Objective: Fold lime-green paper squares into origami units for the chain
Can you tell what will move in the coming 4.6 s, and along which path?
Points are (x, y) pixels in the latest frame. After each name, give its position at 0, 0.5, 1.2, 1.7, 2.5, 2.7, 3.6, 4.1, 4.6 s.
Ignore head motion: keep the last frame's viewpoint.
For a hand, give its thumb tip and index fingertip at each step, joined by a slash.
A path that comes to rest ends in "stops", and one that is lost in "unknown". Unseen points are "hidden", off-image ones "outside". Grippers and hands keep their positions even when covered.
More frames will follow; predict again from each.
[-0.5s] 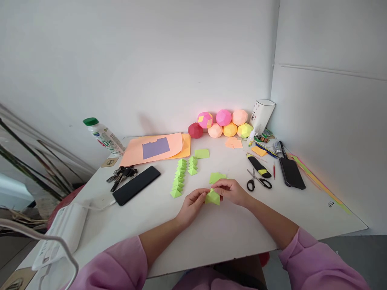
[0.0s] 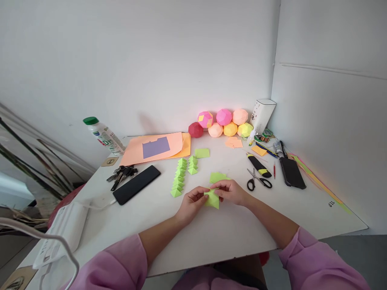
right hand: (215, 191)/(211, 190) (214, 194)/(212, 192) (214, 194)/(211, 194) (213, 194)/(211, 192) (212, 198)/(209, 195) (212, 198)/(209, 196) (212, 196)/(210, 196) (211, 195)/(211, 196) (212, 197)/(212, 199)

